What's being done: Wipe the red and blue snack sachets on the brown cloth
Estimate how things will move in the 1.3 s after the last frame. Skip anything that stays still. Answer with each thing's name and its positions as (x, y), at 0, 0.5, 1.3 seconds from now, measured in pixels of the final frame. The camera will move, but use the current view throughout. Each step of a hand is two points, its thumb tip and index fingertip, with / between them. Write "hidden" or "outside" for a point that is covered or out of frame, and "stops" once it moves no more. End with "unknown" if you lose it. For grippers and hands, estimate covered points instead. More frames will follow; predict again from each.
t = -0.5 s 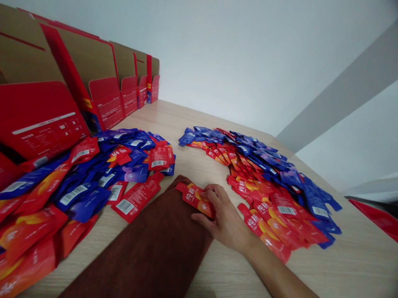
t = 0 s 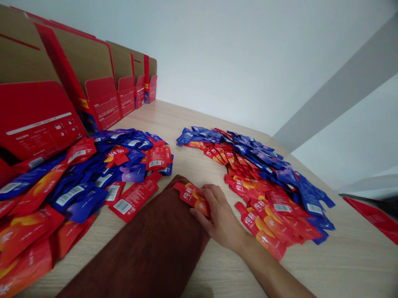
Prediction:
red snack sachet: (194, 197) (188, 193) (207, 209)
right hand: (193, 208)/(194, 195) (187, 202)/(190, 193) (209, 219)/(209, 211)

